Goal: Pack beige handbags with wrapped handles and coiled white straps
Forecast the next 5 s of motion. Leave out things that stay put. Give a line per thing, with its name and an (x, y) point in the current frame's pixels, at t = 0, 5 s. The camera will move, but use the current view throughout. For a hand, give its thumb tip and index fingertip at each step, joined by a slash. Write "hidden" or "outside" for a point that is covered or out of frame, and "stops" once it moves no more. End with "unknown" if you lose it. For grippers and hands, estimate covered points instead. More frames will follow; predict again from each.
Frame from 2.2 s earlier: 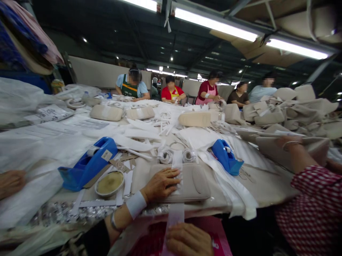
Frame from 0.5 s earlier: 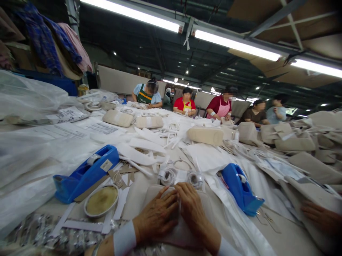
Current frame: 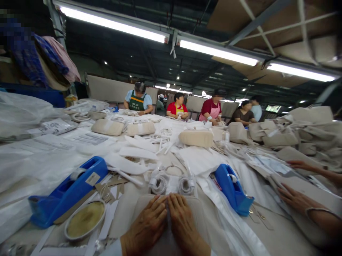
right hand: (174, 209)/(166, 198) (240, 176)/(240, 179)

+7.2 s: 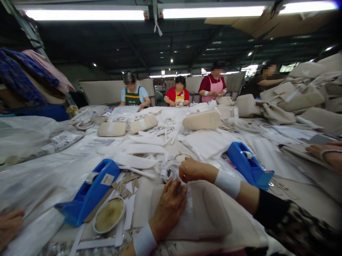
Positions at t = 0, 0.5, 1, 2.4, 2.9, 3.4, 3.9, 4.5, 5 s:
translucent white wrapping band: (188, 205) (188, 205) (188, 205) (188, 205) (188, 205) (185, 203) (185, 200) (187, 201) (194, 200)
right hand: (186, 178)/(186, 182) (179, 174)/(180, 175) (181, 176)/(178, 166) unknown

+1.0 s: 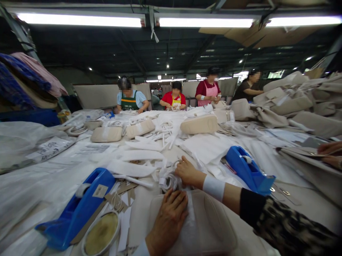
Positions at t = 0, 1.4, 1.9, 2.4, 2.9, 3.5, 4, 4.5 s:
beige handbag with coiled white straps: (191, 220) (191, 220) (191, 220) (191, 221) (191, 218) (189, 220) (194, 216) (202, 209)
translucent white wrapping band: (190, 215) (190, 215) (190, 215) (187, 216) (187, 213) (189, 214) (197, 213) (210, 200)

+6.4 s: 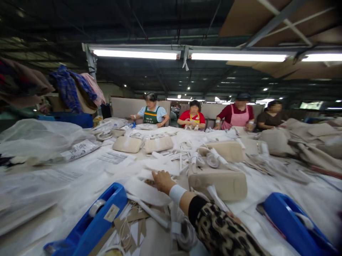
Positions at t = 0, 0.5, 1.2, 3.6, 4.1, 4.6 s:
white foam wrapping strip: (147, 175) (234, 192) outside outside outside outside
right hand: (155, 182)/(153, 176) (224, 174)/(220, 155) outside/(267, 246) unknown

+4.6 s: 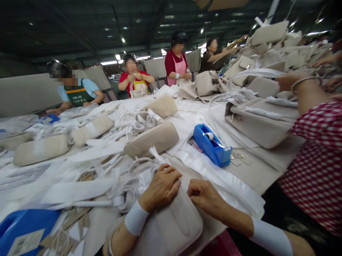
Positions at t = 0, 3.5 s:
beige handbag with coiled white straps: (163, 224) (155, 206)
white foam wrapping strip: (183, 191) (164, 178)
left hand: (179, 182)/(183, 180) (78, 172)/(80, 156)
right hand: (192, 200)/(192, 202) (105, 197)/(94, 192)

